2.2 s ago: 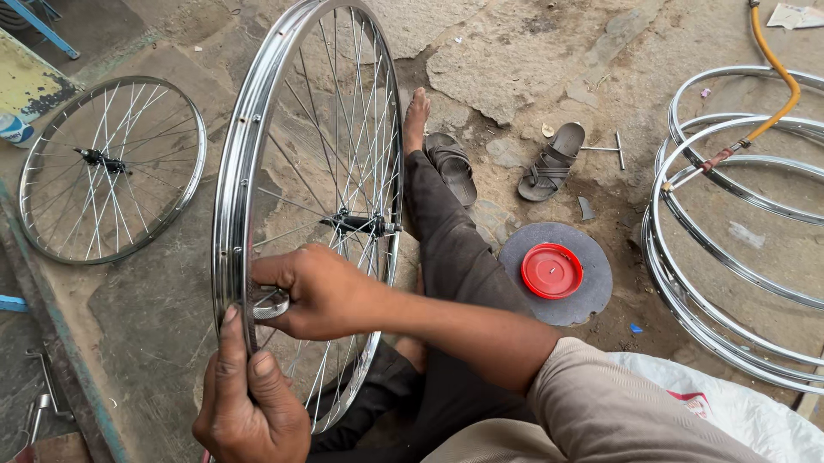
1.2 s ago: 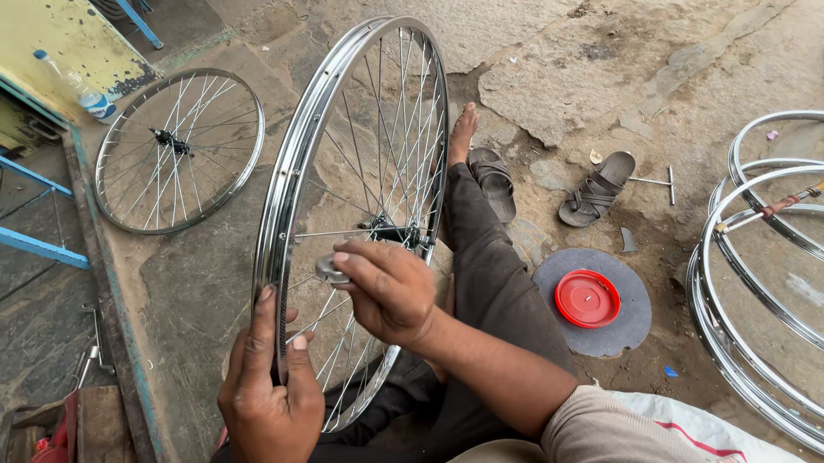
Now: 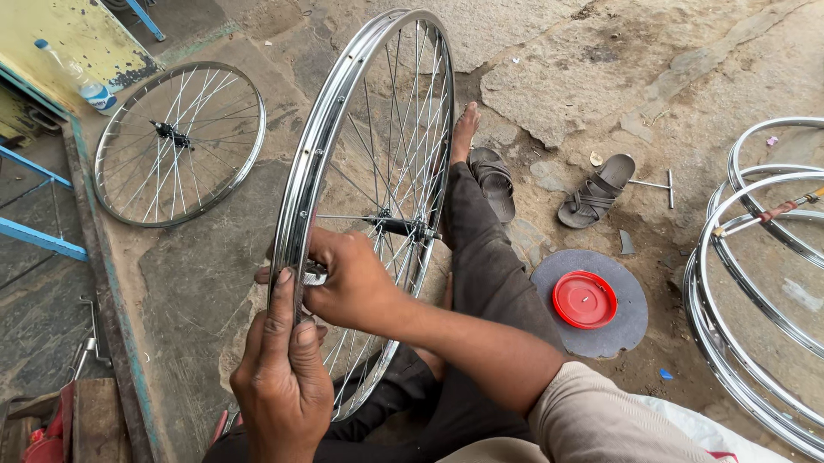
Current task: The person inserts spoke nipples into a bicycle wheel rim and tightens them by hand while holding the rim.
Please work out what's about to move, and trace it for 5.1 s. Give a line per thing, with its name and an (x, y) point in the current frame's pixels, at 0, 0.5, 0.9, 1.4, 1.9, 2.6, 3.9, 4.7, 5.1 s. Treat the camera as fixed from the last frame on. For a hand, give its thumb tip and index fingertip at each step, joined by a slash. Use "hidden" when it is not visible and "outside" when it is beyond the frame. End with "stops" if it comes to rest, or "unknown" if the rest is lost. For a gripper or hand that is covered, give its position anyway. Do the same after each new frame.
chrome spoked bicycle wheel: (373, 212) (380, 207) (374, 214) (383, 198) (388, 223) (377, 217) (374, 215) (366, 222) (366, 210)
round metal spoke wrench: (314, 274) (333, 261) (306, 279) (331, 237) (359, 284) (324, 284) (332, 291) (310, 289) (320, 252)
left hand: (301, 322)/(282, 276) (322, 314)/(302, 269) (295, 328)/(275, 283) (308, 327)/(288, 276) (292, 333)/(275, 277) (302, 335)/(287, 289) (315, 345)/(296, 297) (300, 338)/(280, 295) (328, 350)/(284, 308)
right hand: (282, 287)/(281, 263) (300, 271)/(326, 252) (312, 311)/(289, 266) (324, 263)/(319, 198) (352, 301)/(342, 242) (302, 303)/(305, 260) (307, 301)/(328, 288) (313, 317)/(288, 282) (332, 255)/(313, 238)

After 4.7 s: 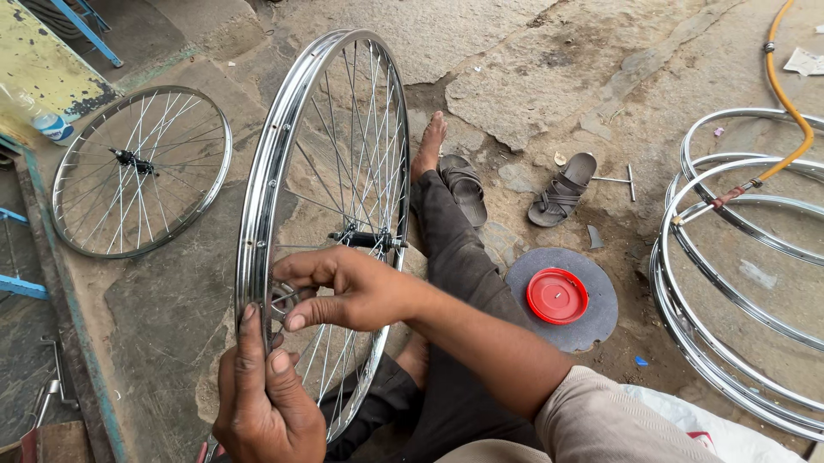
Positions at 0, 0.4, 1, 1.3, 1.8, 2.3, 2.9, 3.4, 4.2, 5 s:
chrome spoked bicycle wheel: (337, 229) (337, 217) (322, 238) (316, 237) (320, 237) (314, 238) (335, 232) stops
round metal spoke wrench: (283, 300) (292, 262) (269, 283) (247, 293) (262, 293) (257, 293) (299, 296) (296, 292) (286, 293) (301, 259)
left hand: (275, 350)/(253, 307) (307, 360)/(258, 321) (259, 353)/(226, 311) (252, 351)/(219, 309) (260, 347)/(231, 302) (256, 343)/(231, 298) (287, 348)/(263, 302) (287, 345)/(260, 300) (279, 343)/(254, 299) (290, 357)/(254, 324)
right hand: (286, 327)/(260, 294) (304, 264)/(284, 248) (280, 304)/(272, 276) (250, 297)/(225, 275) (251, 324)/(251, 296) (259, 322)/(245, 281) (267, 318)/(260, 292) (280, 304)/(291, 274) (289, 317)/(265, 283) (310, 262)/(304, 249)

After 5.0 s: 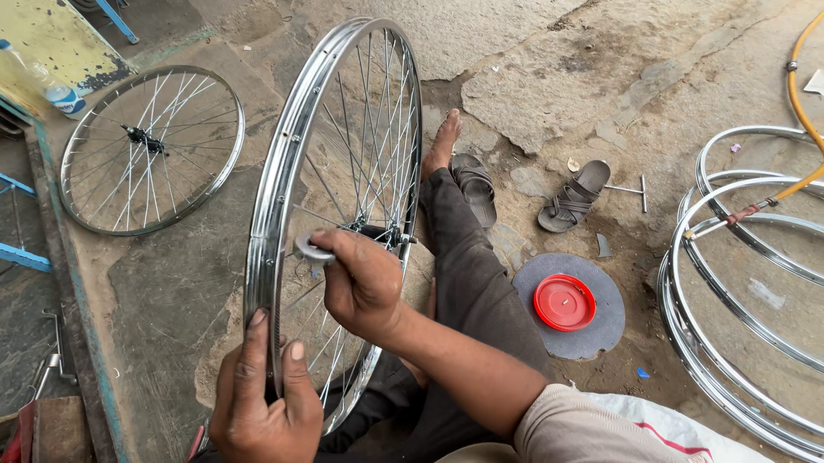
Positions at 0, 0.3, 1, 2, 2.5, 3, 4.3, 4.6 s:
chrome spoked bicycle wheel: (345, 221) (347, 224) (345, 215) (331, 222) (356, 203) (349, 229) (319, 226) (328, 223)
round metal spoke wrench: (315, 247) (295, 299) (285, 304) (271, 292) (309, 232) (299, 289) (228, 308) (260, 314)
left hand: (297, 346)/(264, 310) (280, 347)/(258, 308) (268, 340)/(246, 303) (263, 339)/(242, 303) (304, 352)/(271, 303) (272, 354)/(242, 306) (227, 359)/(199, 317) (259, 362)/(226, 321)
right hand: (323, 251)/(319, 237) (294, 316)/(281, 285) (268, 308)/(252, 283) (271, 323)/(264, 291) (309, 231)/(296, 215) (311, 290)/(311, 270) (243, 337)/(227, 322) (229, 332)/(224, 293)

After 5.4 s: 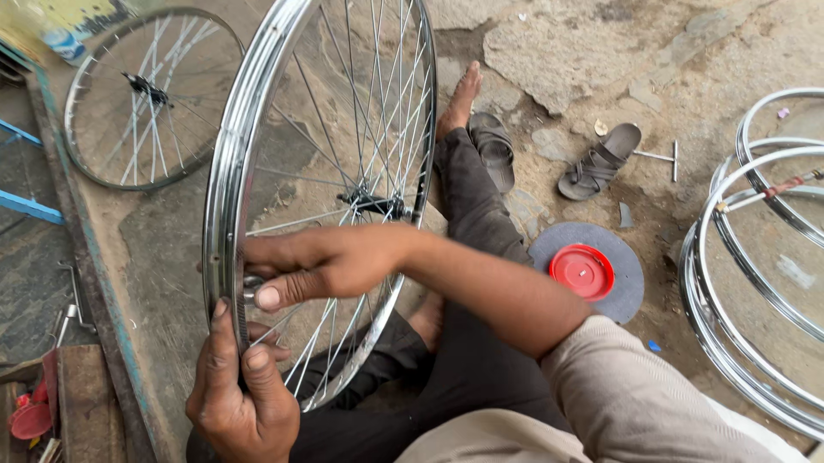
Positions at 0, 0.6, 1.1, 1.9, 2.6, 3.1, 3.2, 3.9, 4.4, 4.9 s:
chrome spoked bicycle wheel: (335, 193) (334, 179) (322, 188) (334, 196) (332, 190) (336, 194) (332, 196) (298, 186) (311, 213) (311, 206)
round metal spoke wrench: (254, 287) (267, 221) (235, 273) (282, 272) (282, 292) (288, 288) (282, 276) (236, 182) (258, 276) (263, 265)
left hand: (257, 343)/(225, 298) (280, 324)/(230, 287) (245, 322)/(203, 282) (281, 327)/(253, 282) (285, 347)/(251, 307) (289, 348)/(251, 310) (293, 346)/(248, 313) (250, 326)/(185, 280) (272, 331)/(216, 290) (268, 332)/(230, 287)
right hand: (265, 306)/(228, 289) (270, 258)/(252, 190) (247, 277)/(225, 262) (294, 291)/(272, 262) (270, 304)/(261, 272) (270, 285)/(289, 265) (270, 282)/(282, 260) (265, 177)/(237, 159) (266, 274)/(254, 256) (261, 256)/(232, 269)

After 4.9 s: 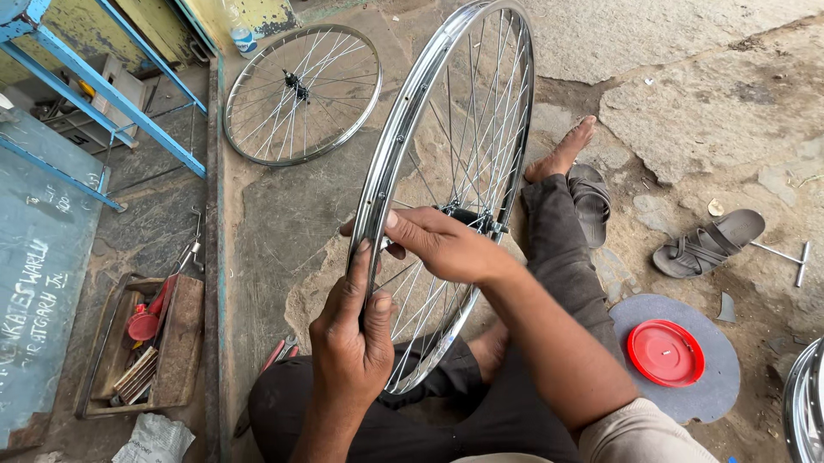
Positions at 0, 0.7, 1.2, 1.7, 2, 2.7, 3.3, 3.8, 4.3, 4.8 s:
chrome spoked bicycle wheel: (448, 199) (462, 200) (491, 173) (476, 176) (466, 184) (475, 199) (472, 203) (496, 212) (483, 209) (490, 204)
round metal spoke wrench: (386, 239) hidden hidden (450, 250) (454, 253) (432, 237) (429, 242) (426, 247) (416, 255) (419, 251)
left hand: (383, 294)/(364, 247) (401, 282)/(389, 236) (460, 306)/(398, 245) (461, 310)/(411, 252) (454, 308)/(401, 254) (419, 287)/(363, 247) (399, 301)/(388, 237) (403, 294)/(391, 249) (401, 297)/(389, 250) (395, 286)/(392, 241)
right hand: (390, 231)/(359, 236) (400, 255)/(400, 226) (482, 263)/(443, 233) (487, 272)/(452, 250) (437, 269)/(447, 228) (405, 244)/(421, 217) (428, 170)/(429, 144) (431, 255)/(430, 229) (409, 271)/(394, 250) (427, 263)/(420, 224)

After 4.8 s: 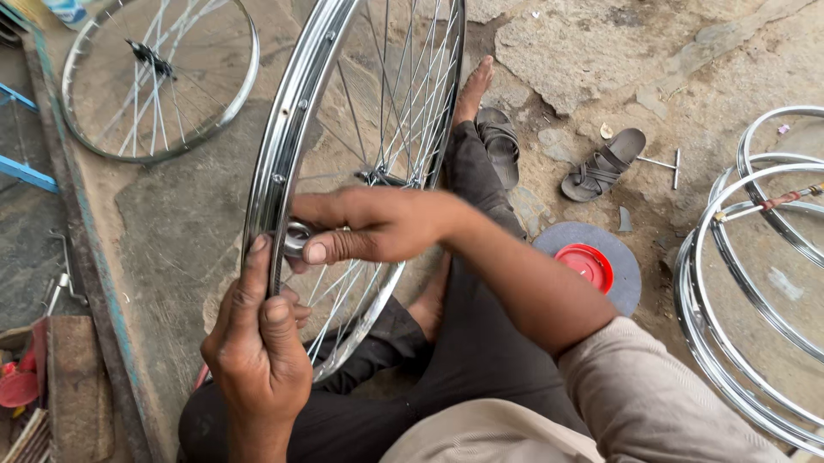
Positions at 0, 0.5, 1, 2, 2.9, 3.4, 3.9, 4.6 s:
chrome spoked bicycle wheel: (367, 167) (359, 142) (300, 158) (331, 228) (357, 178) (332, 176) (323, 164) (401, 147)
round metal spoke wrench: (296, 239) (350, 234) hidden hidden hidden (362, 236) hidden hidden
left hand: (274, 288)/(258, 235) (323, 285)/(278, 240) (342, 298)/(263, 259) (309, 284)/(274, 253) (344, 312)/(296, 261) (343, 312)/(264, 267) (344, 310)/(272, 265) (382, 321)/(320, 271)
right hand: (309, 251)/(290, 207) (338, 263)/(324, 245) (344, 220)/(367, 198) (312, 219)/(297, 200) (363, 246)/(323, 235) (362, 245)/(344, 211) (346, 234)/(367, 211) (366, 266)/(368, 231)

